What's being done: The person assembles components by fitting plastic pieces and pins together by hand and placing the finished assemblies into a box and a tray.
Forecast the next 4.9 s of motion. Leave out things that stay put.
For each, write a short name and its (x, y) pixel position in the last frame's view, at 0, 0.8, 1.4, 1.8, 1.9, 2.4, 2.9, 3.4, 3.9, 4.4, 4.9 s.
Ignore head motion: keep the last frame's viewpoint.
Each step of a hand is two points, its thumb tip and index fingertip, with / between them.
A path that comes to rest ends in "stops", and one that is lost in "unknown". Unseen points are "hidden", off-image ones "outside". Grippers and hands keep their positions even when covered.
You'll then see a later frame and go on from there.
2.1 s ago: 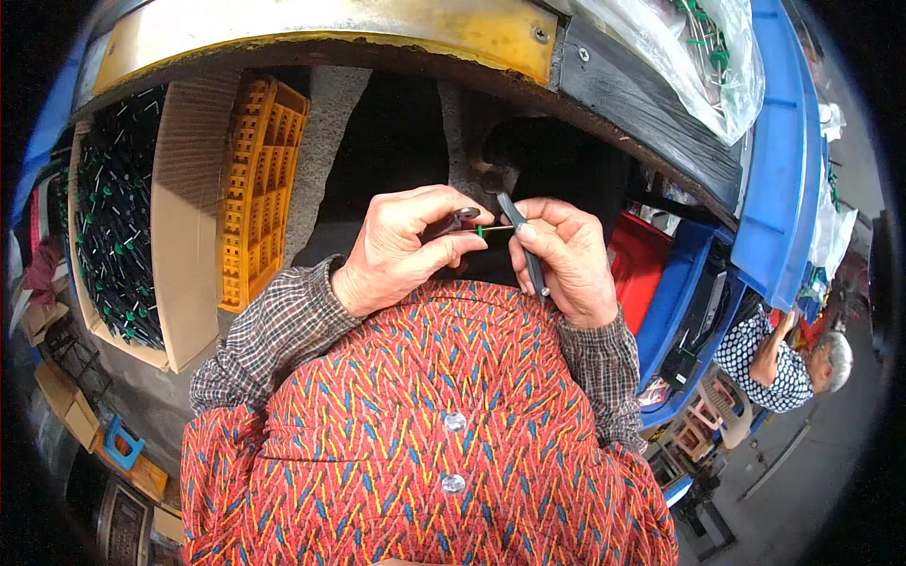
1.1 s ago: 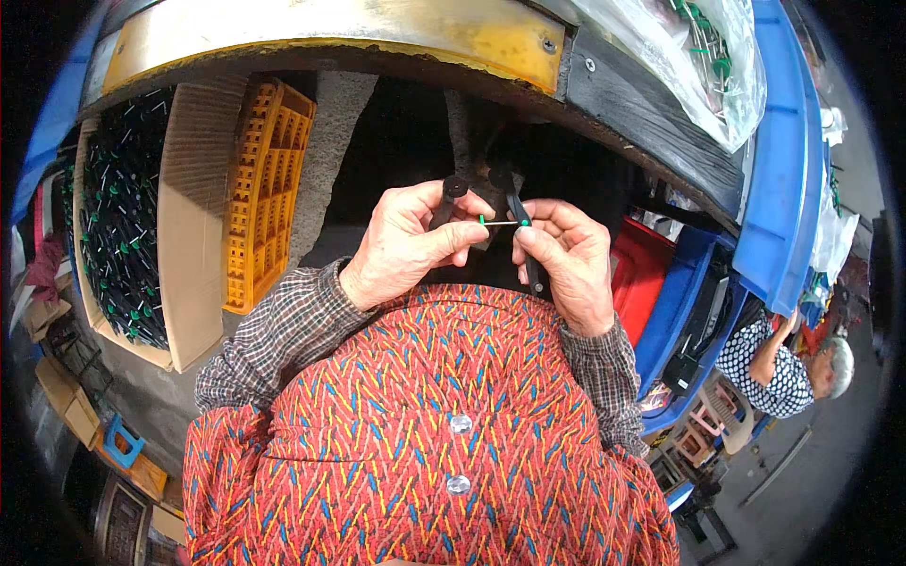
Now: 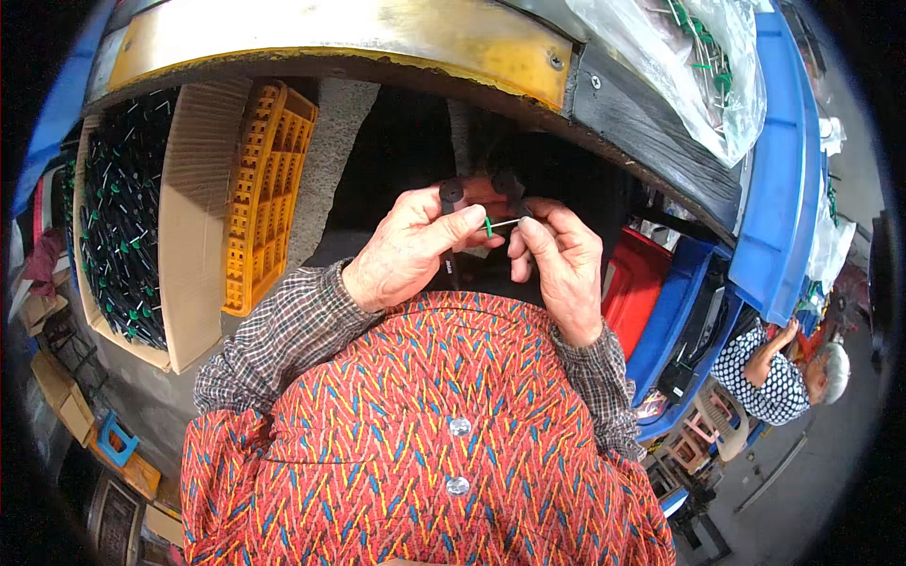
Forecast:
black compass assembly with green wheel: (488, 225) (512, 226) (518, 224) (519, 222) (519, 221) (515, 221) (507, 210) (481, 208) (496, 218) (487, 229) (482, 231)
left hand: (477, 208)/(503, 198) (518, 228)/(530, 160) (523, 223)/(535, 156) (523, 220)/(539, 158) (523, 223)/(539, 159) (524, 221)/(537, 155) (516, 203)/(526, 154) (524, 206)/(511, 184) (489, 215)/(490, 187) (478, 209)/(483, 186) (480, 212)/(490, 195)
right hand: (523, 226)/(514, 216) (474, 271)/(560, 168) (476, 262)/(566, 160) (486, 252)/(569, 159) (485, 252)/(565, 157) (479, 255)/(559, 155) (477, 255)/(551, 158) (477, 255)/(530, 172) (479, 249)/(536, 172) (492, 251)/(492, 231) (490, 254)/(488, 237)

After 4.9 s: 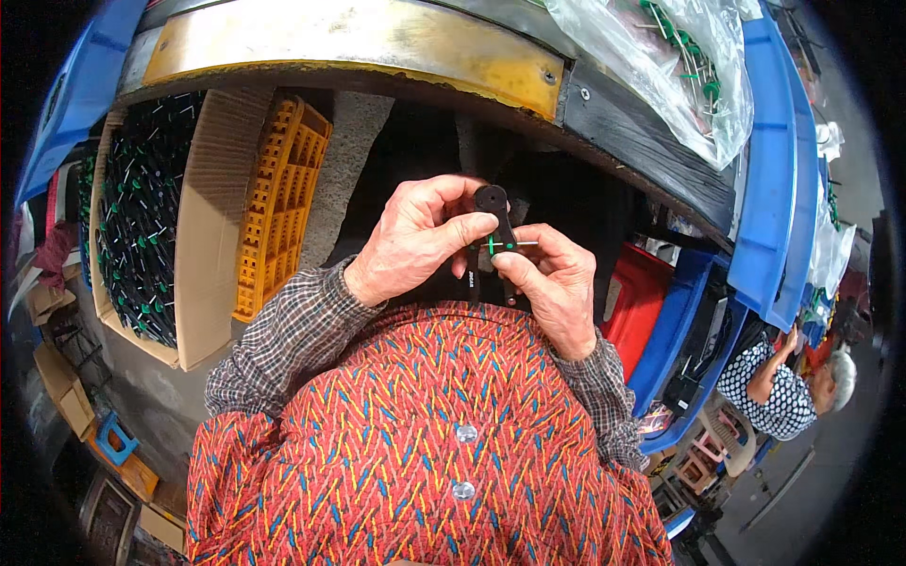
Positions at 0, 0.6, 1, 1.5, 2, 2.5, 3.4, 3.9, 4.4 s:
left hand: (489, 219)/(499, 205) (495, 205)/(504, 213) (496, 207)/(502, 218) (495, 205)/(502, 215) (493, 203)/(499, 215) (490, 204)/(496, 213) (487, 205)/(492, 206) (485, 205)/(492, 206) (480, 201)/(488, 209)
right hand: (498, 260)/(497, 244) (495, 258)/(493, 242) (489, 251)/(488, 246) (484, 247)/(487, 247) (483, 240)/(482, 241) (482, 236)/(483, 244) (478, 255)/(482, 234) (477, 252)/(480, 244) (476, 263)/(478, 237)

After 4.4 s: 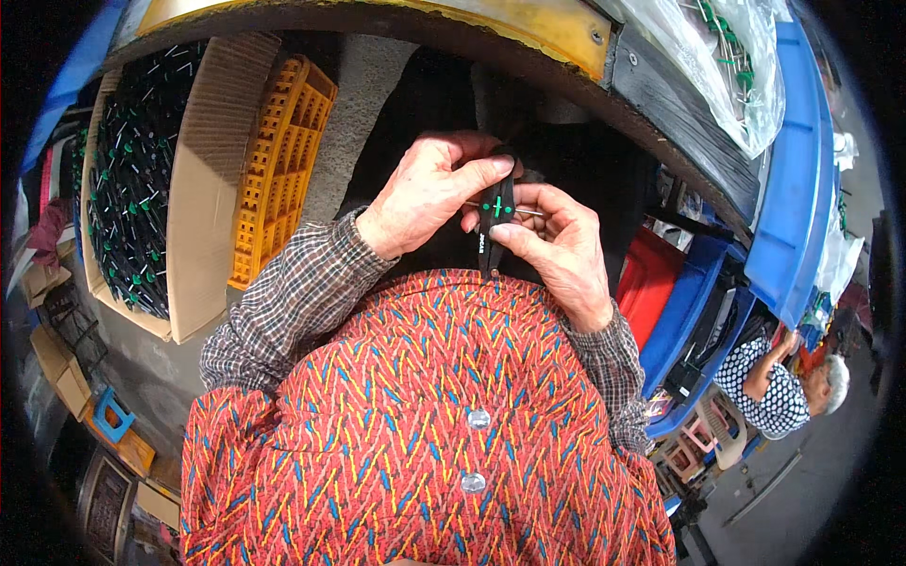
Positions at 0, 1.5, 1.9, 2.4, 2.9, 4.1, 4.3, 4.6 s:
left hand: (505, 163)/(510, 173) (141, 112)/(141, 108) (180, 120)/(165, 105) unknown
right hand: (496, 229)/(498, 202) (551, 181)/(549, 174) (558, 180)/(556, 173) (530, 203)/(528, 192) (523, 210)/(526, 195) (543, 248)/(543, 218) (600, 240)/(605, 205) (730, 165)/(735, 156)

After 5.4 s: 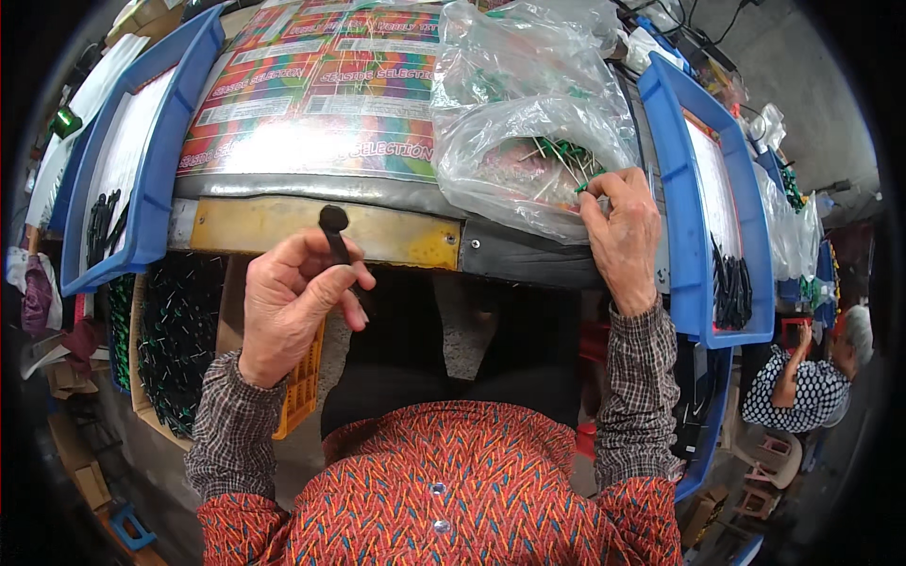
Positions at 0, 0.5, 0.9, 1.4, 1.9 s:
black plastic compass leg: (343, 260) (420, 284) (406, 317) (401, 321) (395, 325)
metal pin with green wheel: (583, 188) (503, 294) (459, 334) (448, 331) (448, 332)
left hand: (347, 267)/(349, 259) (421, 298)/(425, 291) (423, 328)/(421, 327) unknown
right hand: (592, 197)/(597, 195) (516, 307)/(520, 297) (473, 343)/(477, 332) (466, 329)/(470, 337) (463, 332)/(470, 335)

